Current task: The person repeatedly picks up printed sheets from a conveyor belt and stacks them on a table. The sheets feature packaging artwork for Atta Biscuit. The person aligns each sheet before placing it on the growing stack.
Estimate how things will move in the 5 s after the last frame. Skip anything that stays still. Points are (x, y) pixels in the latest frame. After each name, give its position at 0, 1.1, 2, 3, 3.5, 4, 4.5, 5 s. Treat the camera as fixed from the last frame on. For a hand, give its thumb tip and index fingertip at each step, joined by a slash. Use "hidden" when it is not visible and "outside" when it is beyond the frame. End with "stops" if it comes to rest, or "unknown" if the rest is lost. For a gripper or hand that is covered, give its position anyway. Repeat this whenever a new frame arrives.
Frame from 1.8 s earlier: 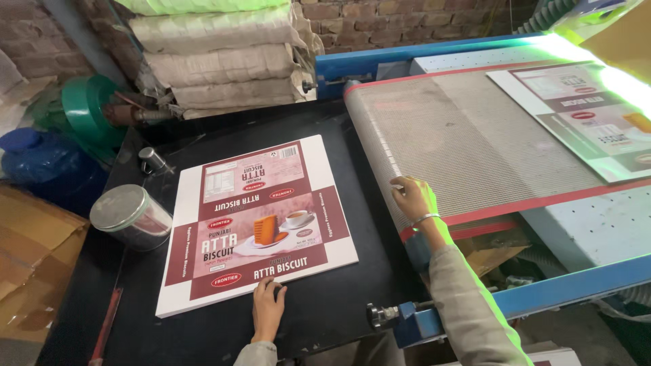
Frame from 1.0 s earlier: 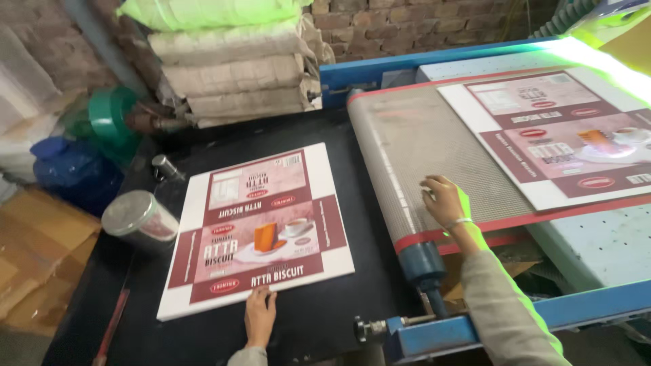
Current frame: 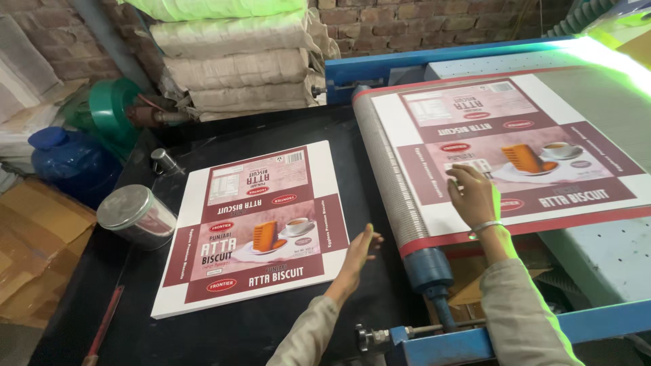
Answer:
printed Atta Biscuit sheet: (493, 145) (252, 211) (256, 218) stops
printed Atta Biscuit sheet: hidden hidden hidden (584, 111) (584, 111) (584, 111) (524, 130) (470, 140)
left hand: (367, 227)/(380, 236) (168, 287)/(167, 285) (182, 321)/(167, 293) (299, 286)/(288, 272) (298, 284)/(289, 276) (312, 269)/(300, 257) (337, 221)/(341, 225) (359, 210)/(374, 225)
right hand: (448, 181)/(446, 171) (346, 267)/(328, 250) (351, 269)/(341, 228) (426, 185)/(427, 168) (426, 186)/(428, 168) (439, 181)/(441, 165) (447, 188)/(455, 168) (435, 182)/(446, 167)

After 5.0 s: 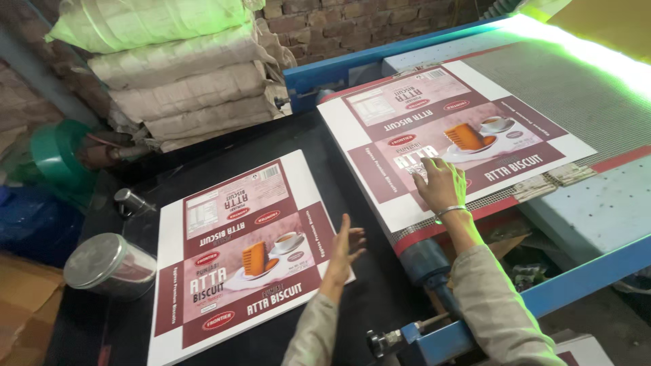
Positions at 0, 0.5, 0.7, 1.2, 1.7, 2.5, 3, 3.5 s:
printed Atta Biscuit sheet: (442, 134) (357, 153) (263, 191) (238, 247) (241, 249) stops
left hand: (345, 218)/(362, 230) (290, 240)/(289, 233) (188, 286)/(194, 281) (174, 345)/(152, 348) outside/(155, 346) (297, 310)/(273, 284) (296, 307)/(287, 290) (297, 305)/(289, 290)
right hand: (413, 176)/(421, 159) (375, 231)/(356, 197) (359, 223)/(346, 204) (350, 295)/(325, 278) (346, 280)/(343, 251) (389, 205)/(389, 183) (391, 207)/(388, 192) (396, 190)/(394, 176)

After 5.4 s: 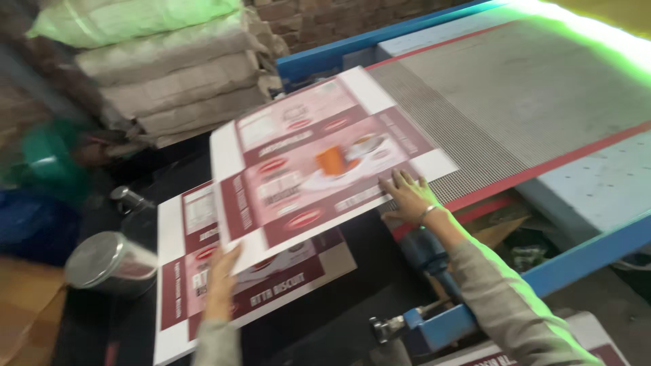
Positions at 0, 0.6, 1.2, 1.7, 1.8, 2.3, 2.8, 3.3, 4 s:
printed Atta Biscuit sheet: (315, 161) (241, 244) (251, 246) (244, 244) stops
printed Atta Biscuit sheet: hidden hidden (526, 55) (526, 55) (526, 55) (526, 55) (526, 55) (526, 55) (455, 118)
left hand: (244, 263)/(240, 243) (163, 336)/(143, 330) (191, 351)/(158, 348) (220, 337)/(202, 336) (218, 337)/(202, 337) (218, 339)/(205, 339) (217, 339)/(204, 340) (243, 313)/(227, 311) (360, 228)/(369, 234)
right hand: (389, 218)/(379, 178) (339, 293)/(323, 281) (385, 189)/(404, 163) (393, 198)/(405, 170) (395, 198)/(408, 171) (394, 197)/(405, 170) (395, 196)/(405, 169) (441, 178)/(464, 140) (435, 178)/(461, 154)

